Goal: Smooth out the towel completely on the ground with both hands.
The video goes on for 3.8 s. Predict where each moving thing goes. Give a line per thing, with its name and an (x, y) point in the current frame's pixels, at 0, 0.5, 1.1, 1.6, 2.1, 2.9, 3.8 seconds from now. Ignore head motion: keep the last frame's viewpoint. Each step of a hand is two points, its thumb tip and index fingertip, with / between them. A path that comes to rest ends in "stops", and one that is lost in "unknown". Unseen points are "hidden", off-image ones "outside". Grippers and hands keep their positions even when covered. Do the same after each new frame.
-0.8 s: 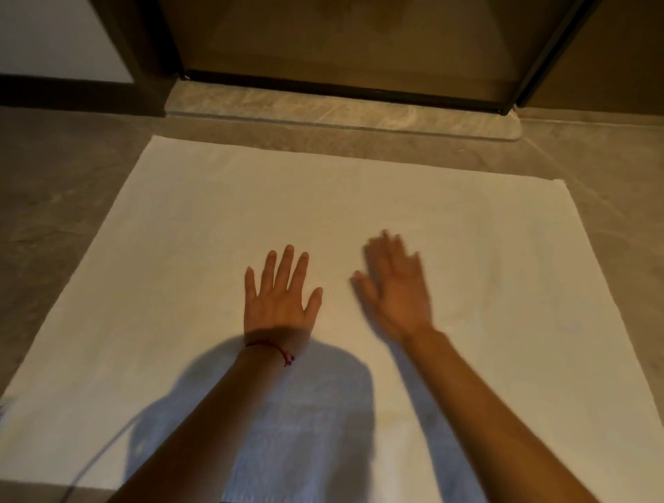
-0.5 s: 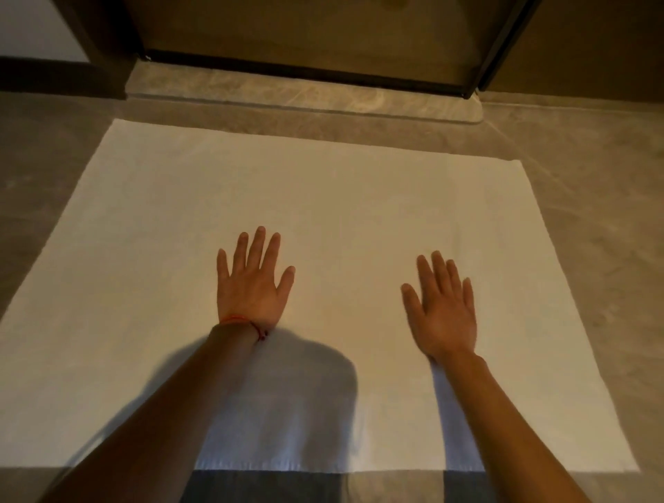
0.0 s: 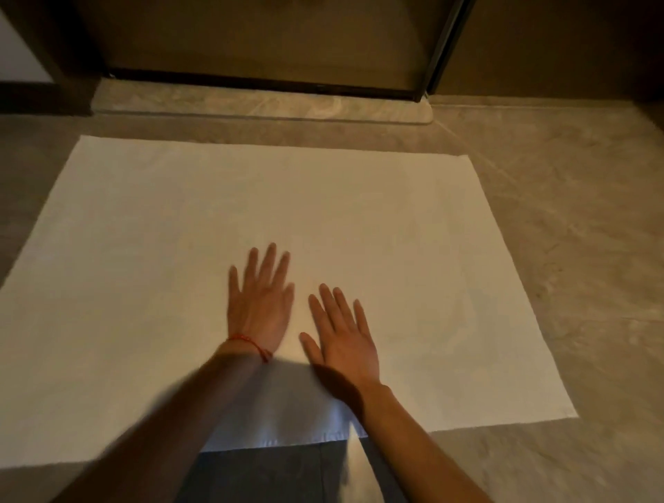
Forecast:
left hand: (292, 280)/(285, 249) (308, 309)/(304, 272) (320, 362)/(310, 330) (167, 359)/(141, 318) (165, 328)/(134, 289) (301, 262)/(289, 223) (199, 214)/(191, 186)
right hand: (305, 326)/(313, 295) (448, 321)/(468, 297) (336, 330)/(347, 290) (334, 334)/(346, 292) (335, 333)/(346, 292) (337, 330)/(346, 292) (337, 327)/(344, 291)

